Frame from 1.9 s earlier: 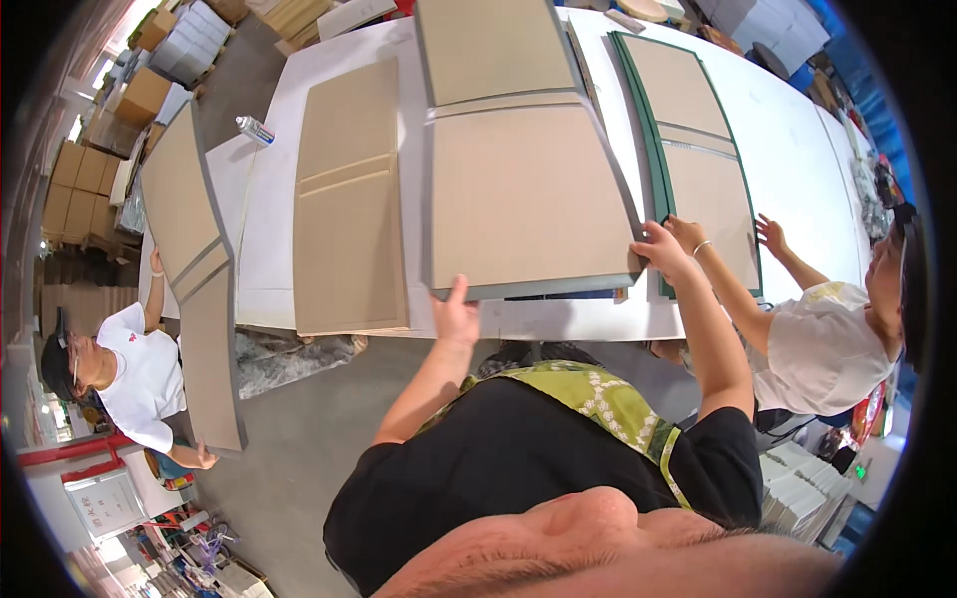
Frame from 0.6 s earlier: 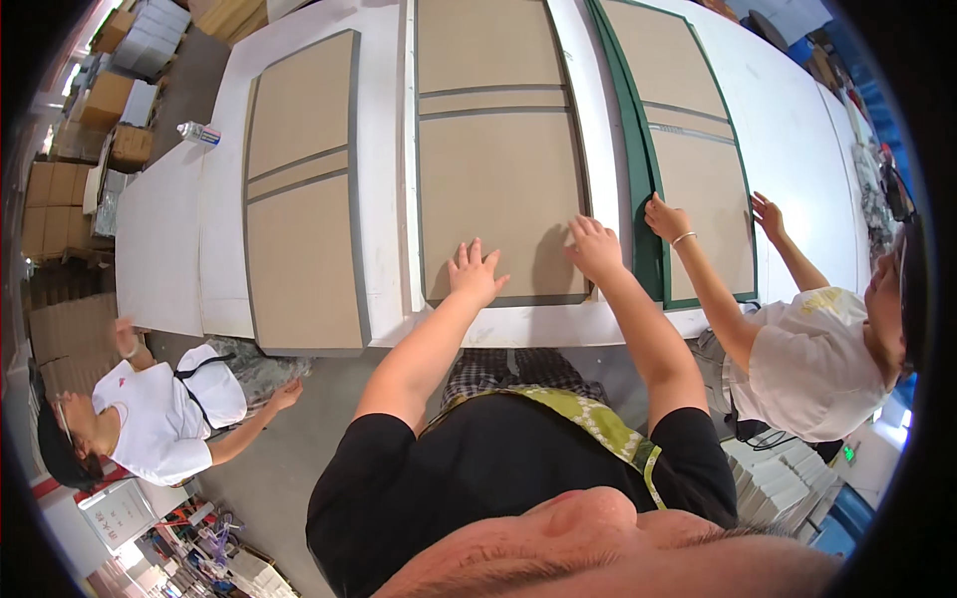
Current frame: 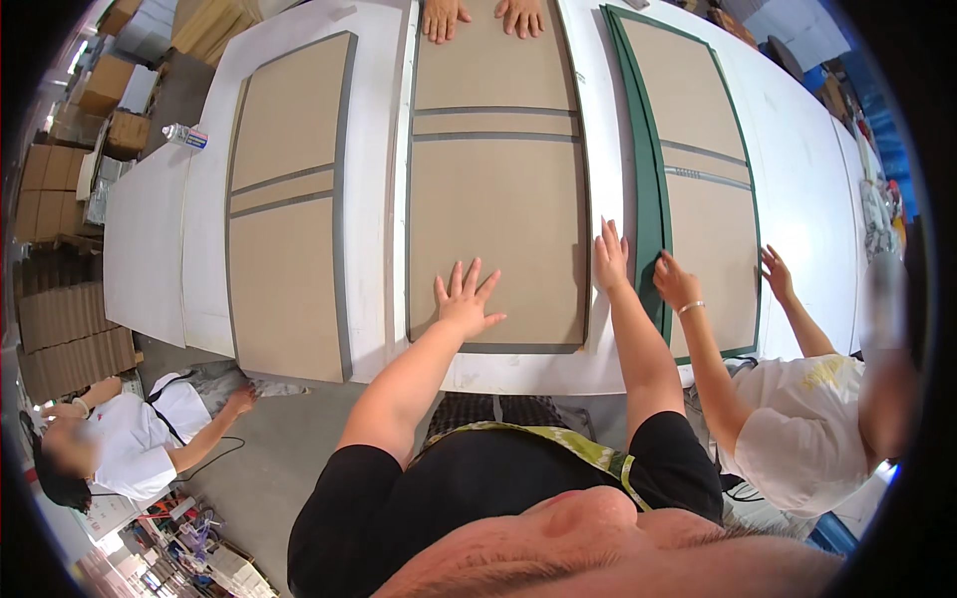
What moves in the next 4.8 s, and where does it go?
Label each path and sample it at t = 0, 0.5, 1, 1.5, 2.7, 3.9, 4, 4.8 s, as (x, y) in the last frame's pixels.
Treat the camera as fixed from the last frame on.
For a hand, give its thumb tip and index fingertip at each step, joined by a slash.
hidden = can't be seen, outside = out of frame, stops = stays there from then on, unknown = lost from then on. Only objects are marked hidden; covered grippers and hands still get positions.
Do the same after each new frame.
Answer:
green-covered folding cardboard cover: (496, 132) (487, 137) (487, 137) (487, 137) (492, 123) (483, 105) (479, 106) (489, 56)
long white folding strip: (595, 135) (569, 124) (570, 136) (570, 136) hidden hidden hidden hidden
long white folding strip: (404, 127) (404, 127) (409, 129) (425, 156) hidden hidden hidden hidden
right hand: (598, 239)/(603, 219) (575, 243)/(584, 218) (540, 277)/(543, 245) (510, 341)/(498, 313) (682, 214)/(699, 174) (720, 165)/(721, 161) (721, 169)/(722, 162) (419, 63)/(387, 35)

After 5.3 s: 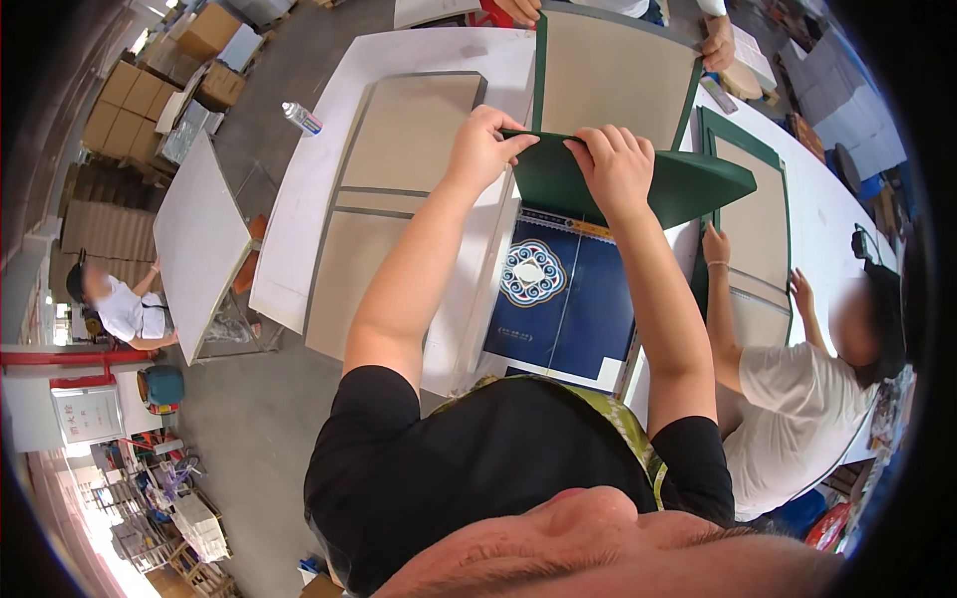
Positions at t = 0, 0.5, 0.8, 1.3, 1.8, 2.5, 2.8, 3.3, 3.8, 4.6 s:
green-covered folding cardboard cover: (616, 149) (611, 157) (622, 159) (631, 163) (614, 204) (597, 254) (602, 260) (597, 256) (592, 257) (587, 250)
left hand: (531, 141)/(521, 135) (562, 149)/(552, 138) (620, 159)/(619, 146) (629, 160)/(619, 147) (594, 248)/(592, 233) (573, 381)/(580, 379) (571, 375)/(580, 373) (559, 368)/(561, 368) (546, 364)/(557, 367) (498, 345)/(507, 348)
right hand: (573, 140)/(584, 140) (647, 169)/(651, 147) (649, 159)/(659, 151) (710, 187)/(712, 175) (711, 274)/(719, 255) (594, 368)/(581, 367) (596, 377)/(587, 380) (637, 370)/(623, 383) (616, 379)/(609, 383) (620, 373)/(612, 375)

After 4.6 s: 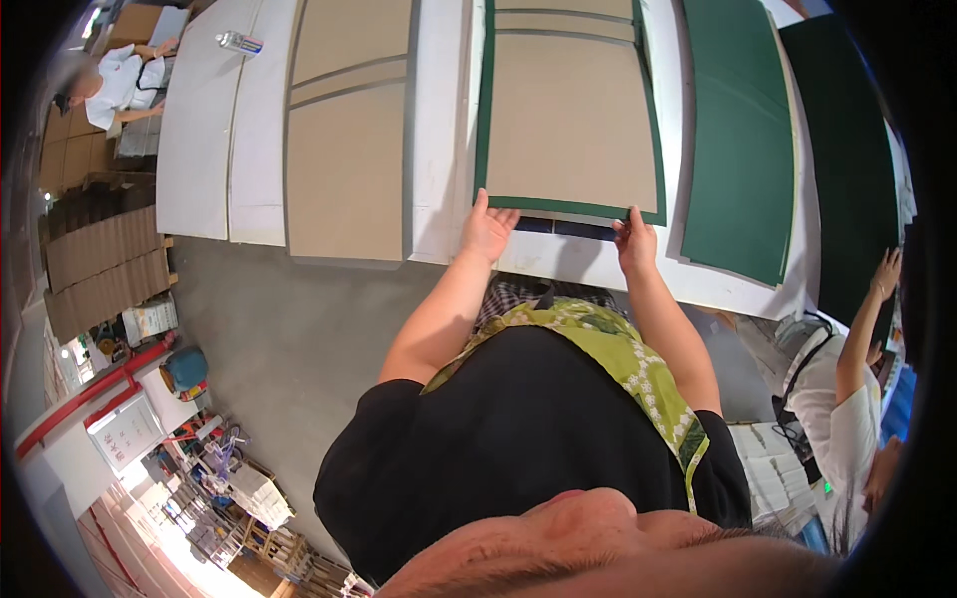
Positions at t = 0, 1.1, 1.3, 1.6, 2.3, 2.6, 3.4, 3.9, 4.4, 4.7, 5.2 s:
green-covered folding cardboard cover: (565, 57) (855, 97) (841, 127) (762, 108) (738, 81) stops
green-covered folding cardboard cover: (348, 81) (348, 81) (348, 81) (348, 81) (348, 86) (384, 53) (561, 21) (570, 22) (560, 22) (549, 20) (549, 20)
long white folding strip: hidden (651, 75) (651, 75) (651, 75) (651, 75) (651, 75) (651, 75) (651, 75) (660, 41) (655, 37) (638, 36)
left hand: (491, 189)/(503, 191) (488, 231)/(499, 234) (487, 234)/(495, 237) (419, 252)/(423, 252) (359, 253)/(360, 246) (297, 249)/(309, 235) (492, 208)/(480, 203) (520, 215)/(512, 188) (543, 170)/(533, 134) (536, 166)/(526, 126) (526, 157)/(514, 120)

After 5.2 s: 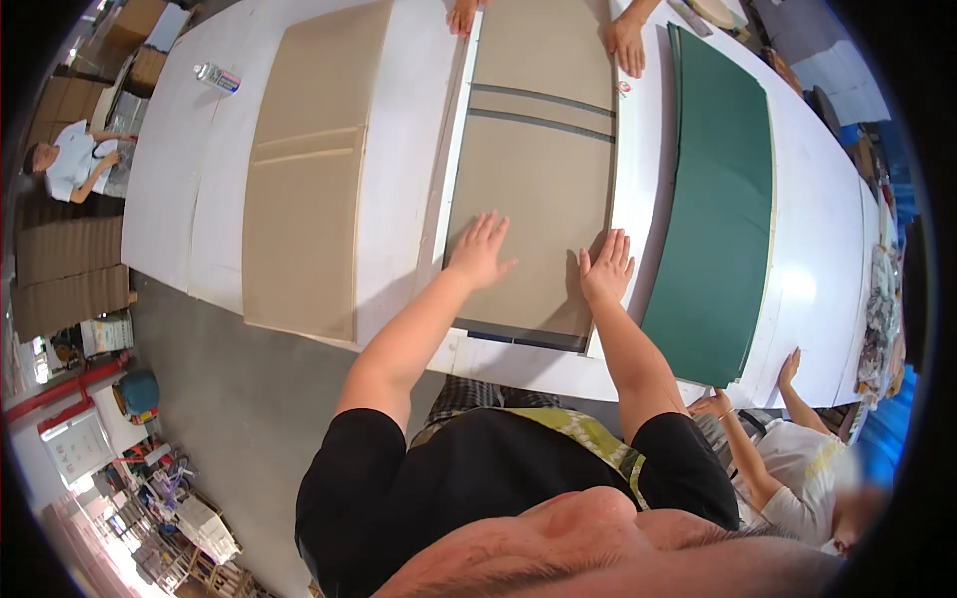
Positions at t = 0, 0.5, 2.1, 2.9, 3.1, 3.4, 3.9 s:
green-covered folding cardboard cover: (541, 115) (541, 115) (572, 115) (567, 109) (565, 107) (559, 105) (566, 81)
left hand: (502, 257)/(494, 216) (462, 244)/(444, 218) (419, 143)/(423, 131) (412, 115)/(391, 104) (427, 108)/(404, 96) (422, 112)/(415, 105) (435, 31)/(425, 39)
right hand: (586, 253)/(617, 233) (530, 319)/(540, 280) (718, 232)/(728, 217) (741, 211)/(749, 214) (746, 216)/(751, 217) (748, 211)/(753, 211) (727, 121)/(736, 106)

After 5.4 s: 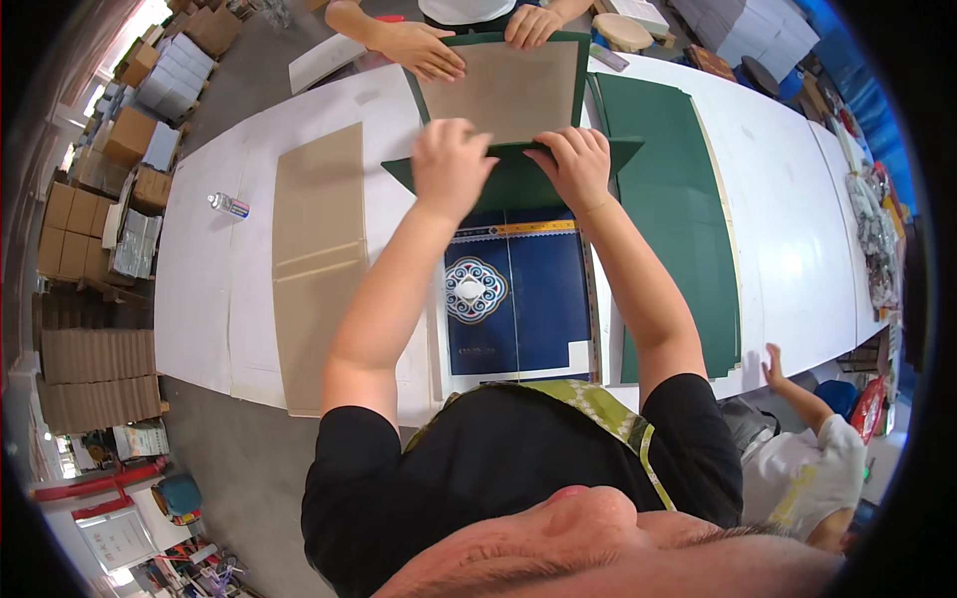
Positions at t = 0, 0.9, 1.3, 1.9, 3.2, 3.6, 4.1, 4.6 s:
green-covered folding cardboard cover: (513, 154) (521, 175) (507, 206) (510, 223) (508, 221) (507, 207) (507, 200) (521, 194)
left hand: (494, 158)/(485, 149) (514, 190)/(497, 186) (506, 326)/(510, 294) (508, 359)/(512, 332) (484, 337)/(489, 340) (463, 328)/(473, 336) (461, 322)/(469, 327) (465, 321)/(474, 322)
right hand: (537, 151)/(543, 139) (621, 178)/(616, 178) (604, 322)/(604, 299) (605, 325)/(595, 339) (617, 318)/(603, 329) (620, 310)/(607, 319) stops

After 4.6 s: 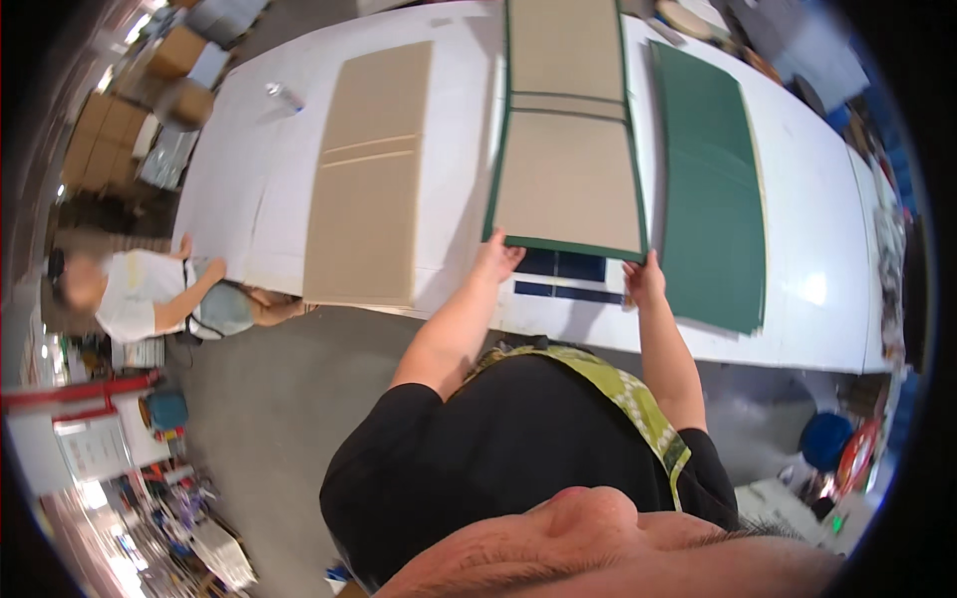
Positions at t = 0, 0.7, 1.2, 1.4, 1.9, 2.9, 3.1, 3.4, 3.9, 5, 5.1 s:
green-covered folding cardboard cover: (568, 111) (609, 70) (753, 82) (762, 112) (727, 154) (711, 160) stops
stack of plain brown cardboard sheets: (369, 152) (369, 152) (369, 152) (369, 152) (369, 152) (356, 160) (361, 160) (348, 164) (441, 88) (772, 180) (785, 181)
left hand: (495, 227)/(504, 231) (472, 329)/(474, 329) (470, 332)/(470, 333) (486, 329)/(483, 327) (501, 350)/(496, 354) (390, 292)/(394, 294) (390, 291)/(396, 294) (363, 280)/(370, 277) (344, 300)/(372, 284) (697, 284)/(674, 254) (732, 283)/(717, 231)
right hand: (651, 248)/(633, 252) (639, 207)/(630, 212) (801, 256)/(794, 260) (803, 261)/(795, 265) (761, 309)/(756, 315) (658, 327)/(664, 314) (621, 327)/(623, 319) (477, 288)/(476, 282) (371, 227)/(397, 200) (825, 253)/(814, 249) (844, 239)/(835, 240)

